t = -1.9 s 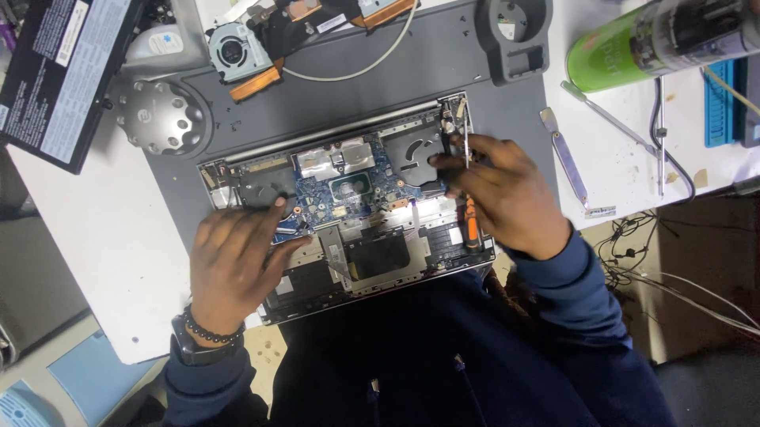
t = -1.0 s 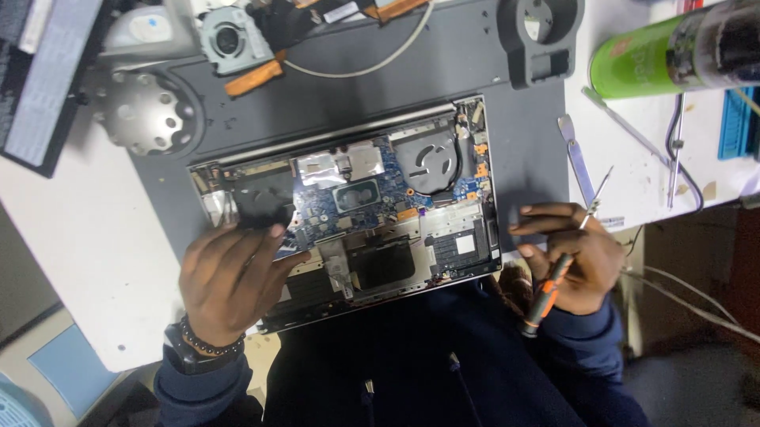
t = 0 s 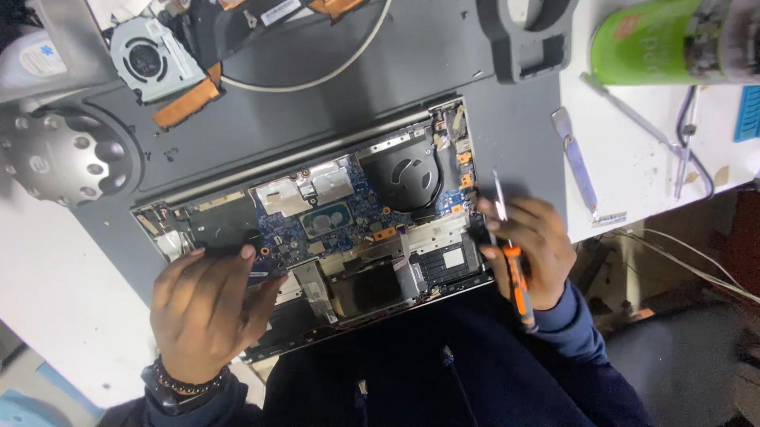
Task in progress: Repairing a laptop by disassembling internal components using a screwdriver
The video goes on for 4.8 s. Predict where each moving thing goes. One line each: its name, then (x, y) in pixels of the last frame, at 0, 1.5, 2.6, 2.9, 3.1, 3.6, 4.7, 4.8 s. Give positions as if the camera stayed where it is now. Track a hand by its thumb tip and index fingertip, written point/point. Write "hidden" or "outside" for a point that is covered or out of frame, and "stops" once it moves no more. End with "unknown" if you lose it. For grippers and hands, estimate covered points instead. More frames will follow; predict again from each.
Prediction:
small orange and black screwdriver: (513, 259) (517, 257) (518, 253) (519, 253) (519, 249) (522, 247) (527, 220) (529, 218)
right hand: (486, 246)/(497, 227) (498, 230)/(502, 225) (498, 232)/(505, 227) (499, 232)/(506, 229) (501, 229)/(507, 226) (501, 232)/(515, 228) (498, 203)/(490, 184) (498, 205)/(492, 186)

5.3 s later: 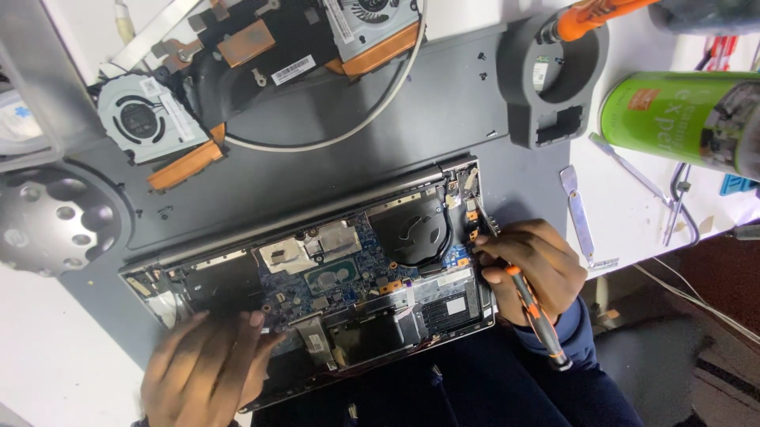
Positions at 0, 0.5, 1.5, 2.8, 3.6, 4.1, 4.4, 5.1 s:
small orange and black screwdriver: (524, 292) (534, 311) (521, 231) stops
left hand: (278, 335)/(255, 318) (278, 337)/(254, 318) (276, 343)/(252, 328) (266, 346)/(257, 328) (270, 363)/(252, 345) outside/(146, 420) outside (142, 417)/(127, 411)
right hand: (489, 282)/(487, 247) (495, 278)/(498, 261) (510, 265)/(531, 260) outside unknown

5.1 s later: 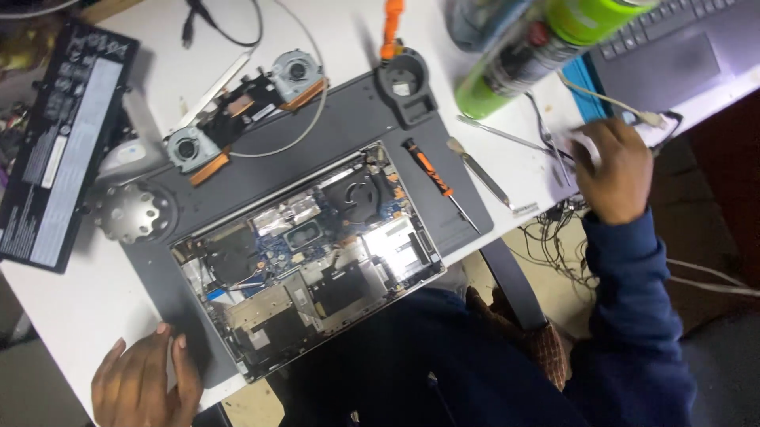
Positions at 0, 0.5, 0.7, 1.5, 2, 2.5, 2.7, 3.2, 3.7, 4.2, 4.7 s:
long red-handled screwdriver: (546, 128) (558, 99) (590, 121) (483, 113) (431, 80) (450, 97) (455, 98) (439, 105) (454, 126) (453, 115) (432, 107)
left hand: (176, 337)/(167, 331) (194, 352)/(190, 348) (206, 352)/(202, 348) (372, 179)/(362, 147) (369, 177)/(357, 144) (371, 181)/(358, 144) (371, 180)/(356, 147) (372, 177)/(359, 144) (365, 183)/(357, 138) (425, 120)/(479, 105) (413, 118)/(443, 116)
right hand: (575, 142)/(581, 134) (549, 85)/(545, 86) (581, 77)/(567, 79) (465, 109)/(485, 104) (408, 85)/(421, 81) (422, 103)/(432, 103) (424, 107)/(440, 103) (419, 105)/(433, 106) (403, 128)/(412, 145) (427, 145)/(437, 147) (421, 116)/(426, 83)

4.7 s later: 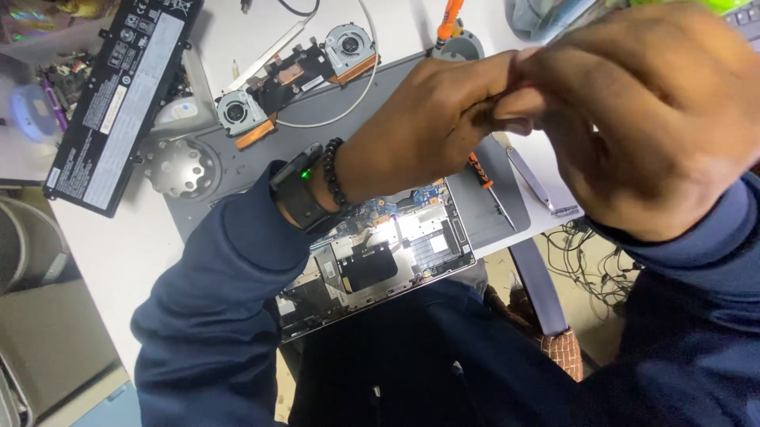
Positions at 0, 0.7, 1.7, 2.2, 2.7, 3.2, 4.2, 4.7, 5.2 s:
long red-handled screwdriver: (518, 90) (470, 106) (508, 93) (504, 114) (501, 95) (547, 83) (521, 111) (518, 115) (509, 136)
left hand: (494, 100)/(529, 100) (506, 124)/(484, 117) (523, 122)/(526, 88) (511, 135)/(537, 63) (527, 151)/(525, 8) (421, 152)/(433, 129) (424, 152)/(420, 150) stops
right hand: (517, 96)/(523, 63) (549, 77)/(504, 121) (595, 98)/(536, 128) (535, 112)/(522, 135) (482, 108)/(517, 53) (592, 48)/(621, 3) (554, 84)/(573, 54) (550, 95)/(563, 64) (518, 135)/(550, 101)

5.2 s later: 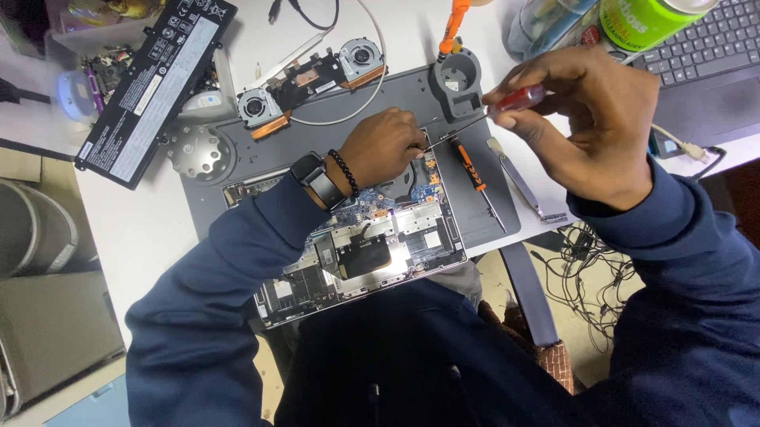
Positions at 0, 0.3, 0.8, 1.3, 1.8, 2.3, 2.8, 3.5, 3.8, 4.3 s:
long red-handled screwdriver: (489, 114) (491, 101) (481, 90) (489, 97) (524, 88) (585, 87) (618, 112) (617, 151) (607, 170) (597, 160)
left hand: (423, 151)/(417, 154) (438, 152)/(449, 122) (481, 129)/(449, 116) (473, 137)/(466, 124) (430, 154)/(430, 126) (430, 148)/(420, 147) (415, 139)/(418, 152) (423, 153)/(420, 150) (424, 152)/(417, 149) (336, 132)/(343, 125)
right hand: (497, 113)/(523, 84) (517, 75)/(506, 93) (474, 95)/(493, 48) (463, 108)/(493, 12) (520, 58)/(558, 26) (601, 50)/(658, 25) (663, 81)/(726, 53) (682, 132)/(738, 105) (690, 158)/(739, 140) (671, 140)/(708, 127)

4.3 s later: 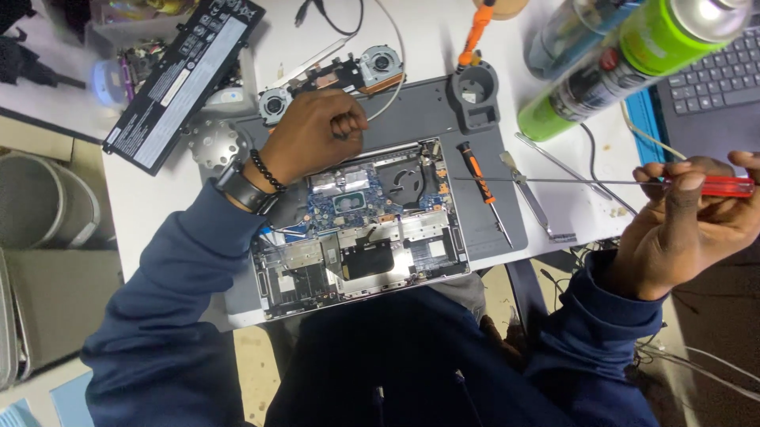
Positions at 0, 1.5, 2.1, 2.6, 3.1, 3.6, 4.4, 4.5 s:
long red-handled screwdriver: (617, 183) (553, 101) (531, 86) (538, 92) (493, 94) (480, 99) (492, 82) (498, 82)
left hand: (356, 136)/(364, 129) (351, 163)/(359, 156) (332, 157)/(357, 164) (338, 155)/(340, 170) (337, 156)/(358, 160) (422, 146)/(426, 104) (481, 116)/(459, 119) (490, 120)/(454, 117)
right hand: (697, 168)/(737, 158) (603, 71)/(594, 81) (572, 55)/(574, 69) (568, 77)/(572, 69) (506, 65)/(532, 37) (483, 89)/(510, 79) (500, 75)/(532, 20) (538, 21)/(532, 23)

